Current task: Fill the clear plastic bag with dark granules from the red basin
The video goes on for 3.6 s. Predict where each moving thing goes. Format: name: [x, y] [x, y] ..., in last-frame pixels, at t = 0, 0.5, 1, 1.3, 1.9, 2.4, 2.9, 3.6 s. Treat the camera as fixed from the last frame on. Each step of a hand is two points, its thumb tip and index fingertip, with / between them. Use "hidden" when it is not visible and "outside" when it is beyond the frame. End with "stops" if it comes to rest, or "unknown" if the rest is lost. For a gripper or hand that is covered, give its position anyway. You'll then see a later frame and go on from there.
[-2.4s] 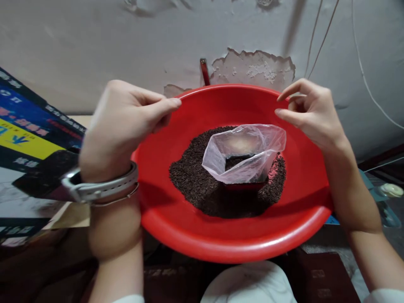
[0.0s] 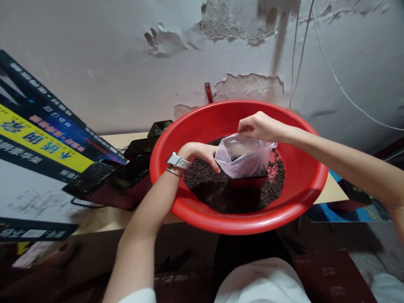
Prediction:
clear plastic bag: [245, 157] [252, 156] [246, 160] [249, 158] [248, 161] [247, 161] [253, 158] [262, 161]
left hand: [221, 173]/[235, 162] [239, 176]/[251, 143] [251, 172]/[256, 163] [254, 171]/[244, 161] [244, 159]/[246, 159] [246, 157]/[244, 156] [257, 159]/[257, 157] [259, 166]/[263, 163]
right hand: [242, 134]/[241, 137] [267, 140]/[263, 131] unknown

